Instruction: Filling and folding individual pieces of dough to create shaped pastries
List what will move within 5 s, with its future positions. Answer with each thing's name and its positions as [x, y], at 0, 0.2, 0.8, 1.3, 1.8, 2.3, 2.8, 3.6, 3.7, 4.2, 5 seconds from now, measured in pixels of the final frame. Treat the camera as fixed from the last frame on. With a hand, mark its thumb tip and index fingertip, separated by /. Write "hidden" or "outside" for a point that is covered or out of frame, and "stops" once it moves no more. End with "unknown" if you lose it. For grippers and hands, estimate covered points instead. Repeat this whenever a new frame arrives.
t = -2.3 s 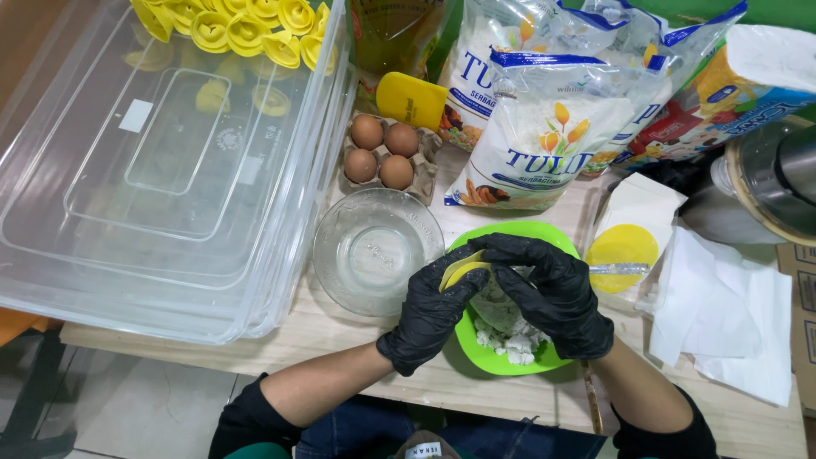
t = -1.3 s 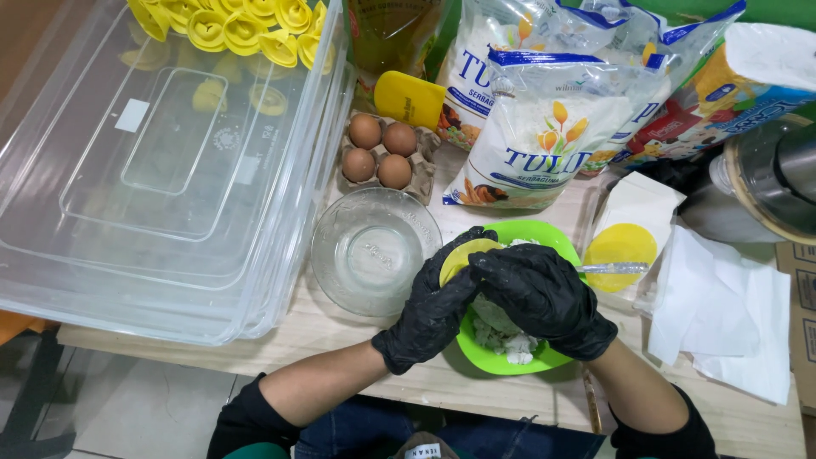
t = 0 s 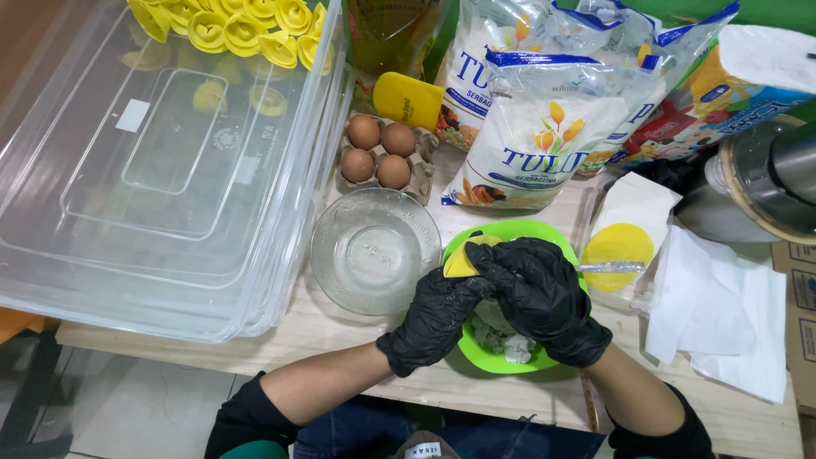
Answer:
left hand: [500, 275]/[492, 256] [485, 264]/[480, 244] [478, 278]/[469, 252] [481, 280]/[476, 262] [486, 280]/[474, 260] [481, 267]/[475, 252] [481, 267]/[474, 251] [479, 263]/[475, 245] [481, 263]/[477, 244] [483, 257]/[482, 244] [496, 275]/[477, 245]
right hand: [480, 282]/[474, 264] [479, 279]/[480, 253] [495, 273]/[507, 221] [491, 272]/[507, 245] [484, 275]/[490, 265] [477, 270]/[486, 250] [484, 273]/[490, 253] [480, 282]/[483, 274] [477, 282]/[481, 271] [473, 284]/[474, 269] [481, 282]/[483, 276]

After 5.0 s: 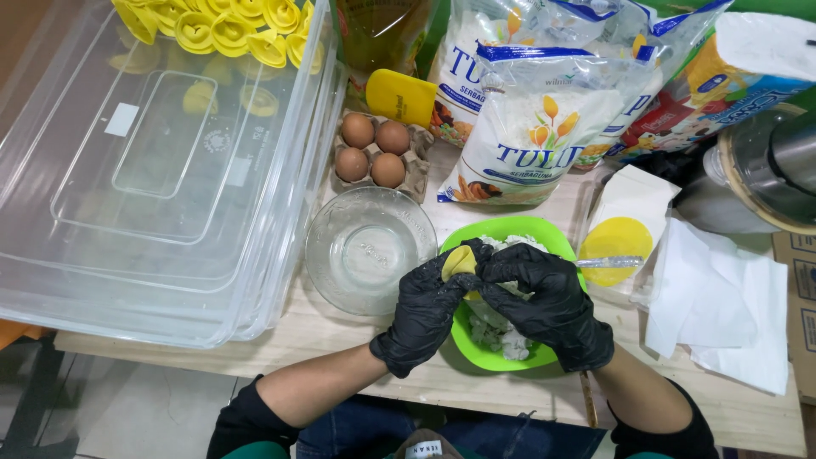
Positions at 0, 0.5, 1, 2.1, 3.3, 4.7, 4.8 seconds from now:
yellow dough wrapper with filling: [460, 265] [460, 264] [462, 266] [460, 269] [473, 258] [476, 277] [475, 277]
left hand: [493, 271]/[474, 241] [470, 268]/[462, 242] [473, 264]/[468, 242] [480, 271]/[469, 242] [451, 261]/[452, 234] [480, 274]/[473, 254] [477, 272]/[471, 250]
right hand: [478, 279]/[480, 273] [473, 275]/[480, 265] [479, 280]/[481, 269] [483, 285]/[481, 275] [486, 261]/[487, 244] [480, 269]/[485, 261] [479, 270]/[486, 261]

